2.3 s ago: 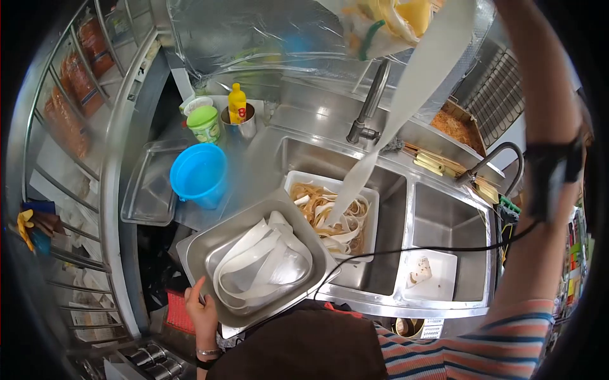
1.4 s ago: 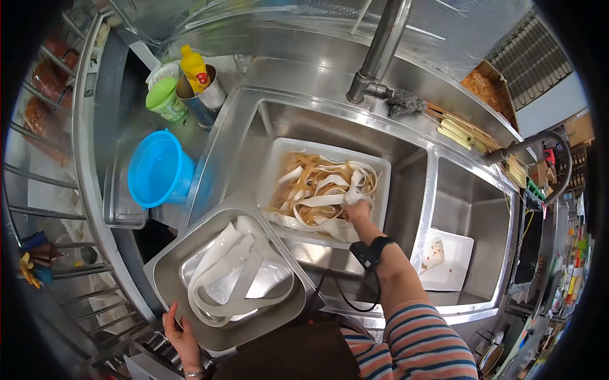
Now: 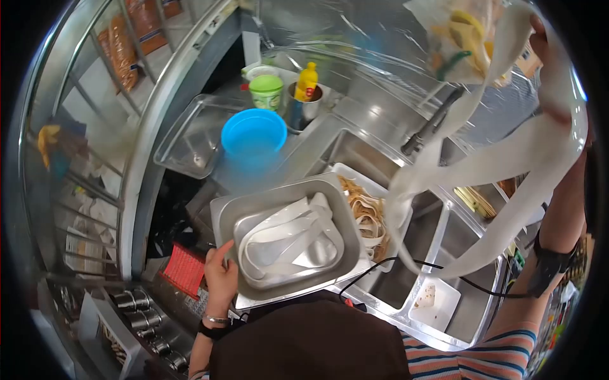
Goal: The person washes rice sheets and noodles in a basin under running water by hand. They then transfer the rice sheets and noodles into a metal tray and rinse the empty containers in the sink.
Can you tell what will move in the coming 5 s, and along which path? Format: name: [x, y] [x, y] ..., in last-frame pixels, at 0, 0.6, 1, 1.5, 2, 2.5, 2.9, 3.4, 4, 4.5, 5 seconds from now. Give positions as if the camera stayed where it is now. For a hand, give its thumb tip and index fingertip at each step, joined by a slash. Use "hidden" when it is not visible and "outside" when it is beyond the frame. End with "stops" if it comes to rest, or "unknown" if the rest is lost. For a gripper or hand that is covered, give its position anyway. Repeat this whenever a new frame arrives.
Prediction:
rectangular metal tray: [288, 241] [286, 239] [276, 241] [272, 241] [278, 241] [283, 235] [282, 237] [277, 242] [273, 245] [283, 234] [287, 236]
bunch of wide white rice noodles: [509, 152] [290, 238] [289, 230] stops
bunch of wide white rice noodles: hidden hidden [366, 227] [359, 242] [377, 223] [473, 156] [429, 199] [353, 227] [352, 233] [417, 194] [479, 135]
left hand: [230, 262]/[232, 244] [229, 261]/[231, 241] [217, 261]/[218, 241] [217, 262]/[217, 242] [220, 263]/[220, 244] [219, 262]/[221, 244] [220, 262]/[223, 243] [221, 262]/[222, 244] [218, 264]/[219, 247] [222, 262]/[224, 246] [223, 259]/[226, 241]

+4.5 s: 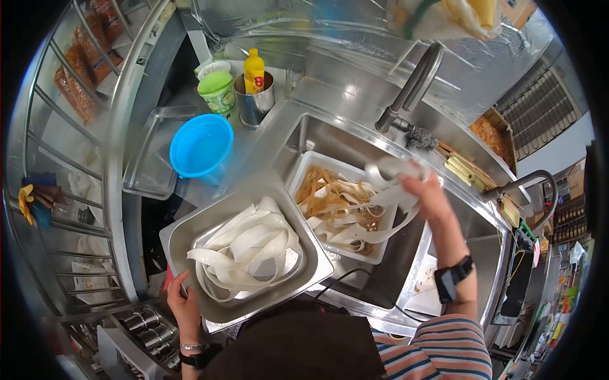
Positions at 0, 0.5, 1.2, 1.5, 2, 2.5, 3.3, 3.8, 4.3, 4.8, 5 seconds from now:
rectangular metal tray: [245, 251] [247, 255] [248, 254] [246, 256] [243, 256] [240, 258] [254, 236] [260, 247] [251, 249] [255, 248] [260, 246]
bunch of wide white rice noodles: [390, 192] [461, 114] [483, 76] outside outside [185, 213] [253, 239] [268, 247] [285, 262] [306, 247] [318, 226]
left hand: [189, 290]/[187, 274] [190, 286]/[188, 269] [190, 286]/[188, 268] [193, 283]/[189, 265] [197, 275]/[192, 257] [197, 278]/[191, 260] [216, 284]/[207, 265] [205, 274]/[202, 270] stops
right hand: [400, 178]/[400, 163] [491, 68]/[485, 57] outside unknown

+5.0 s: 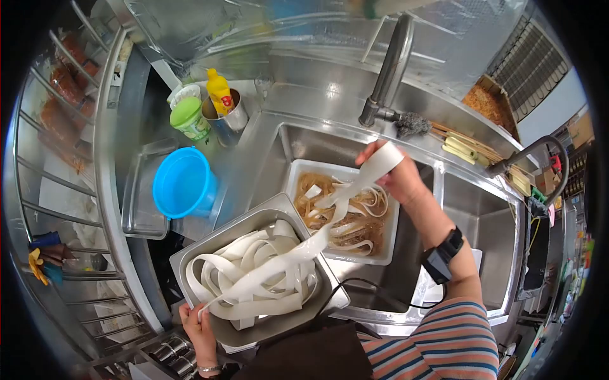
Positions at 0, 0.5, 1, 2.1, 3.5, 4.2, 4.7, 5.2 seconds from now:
rectangular metal tray: [259, 274] [253, 282] [248, 286] [254, 279] stops
bunch of wide white rice noodles: [312, 245] [321, 196] [251, 285] [259, 279] stops
bunch of wide white rice noodles: [371, 201] [371, 201] [371, 201] [351, 206] [374, 214] [340, 222] [364, 217] [425, 180]

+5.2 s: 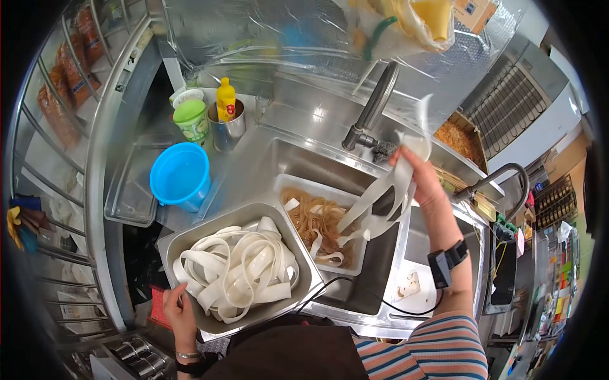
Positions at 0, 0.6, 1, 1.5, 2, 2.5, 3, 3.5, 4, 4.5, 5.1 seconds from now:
rectangular metal tray: [240, 269] [237, 271] [232, 276] [229, 275] [235, 269] [222, 278] [222, 279] [226, 276] [226, 275] [220, 277] [219, 278]
bunch of wide white rice noodles: [395, 185] [485, 49] [187, 256] [232, 274] [229, 278] [228, 280] [228, 280] [228, 280] [228, 280] [228, 280] hidden
wide white rice noodle strip: hidden hidden hidden hidden hidden [318, 236] [320, 233] [383, 166] [429, 132] [320, 167] [209, 272]
left hand: [185, 296]/[186, 286] [183, 296]/[183, 286] [184, 297]/[183, 288] [183, 296]/[185, 291] [186, 295]/[188, 290] [171, 299]/[173, 298] stops

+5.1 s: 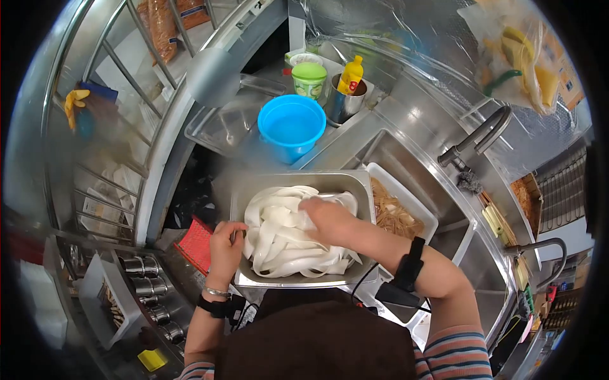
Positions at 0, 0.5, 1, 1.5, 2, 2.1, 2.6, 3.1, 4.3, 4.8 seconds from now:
wide white rice noodle strip: [290, 220] [307, 227] [307, 227] [307, 227] hidden hidden hidden hidden hidden hidden
wide white rice noodle strip: [386, 244] [386, 244] [388, 234] [525, 160] [422, 57] [380, 61] [316, 223] [308, 228] stops
wide white rice noodle strip: hidden hidden hidden hidden hidden hidden hidden [402, 207] [391, 231] [415, 231]
right hand: [306, 230]/[300, 209] [400, 233]/[400, 233] [403, 237]/[400, 229] [531, 160]/[521, 140] [509, 74]/[499, 46] [479, 72]/[466, 51] [357, 214]/[350, 211] [416, 199]/[412, 199] [395, 254]/[399, 245] [416, 237]/[423, 228]

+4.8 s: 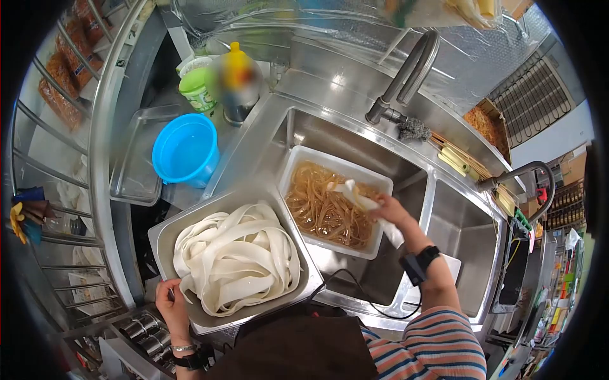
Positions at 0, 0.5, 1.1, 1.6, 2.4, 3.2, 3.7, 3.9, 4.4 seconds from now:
rectangular metal tray: [234, 259] [235, 258] [234, 260] [222, 268] [230, 258] [232, 262] [224, 268] [228, 263] [233, 259]
wide white rice noodle strip: [366, 203] [368, 193] [517, 96] outside [237, 260] stops
wide white rice noodle strip: hidden hidden hidden hidden hidden [332, 190] [330, 190] [330, 198] [351, 215]
right hand: [369, 212]/[374, 198] [387, 199]/[384, 191] unknown

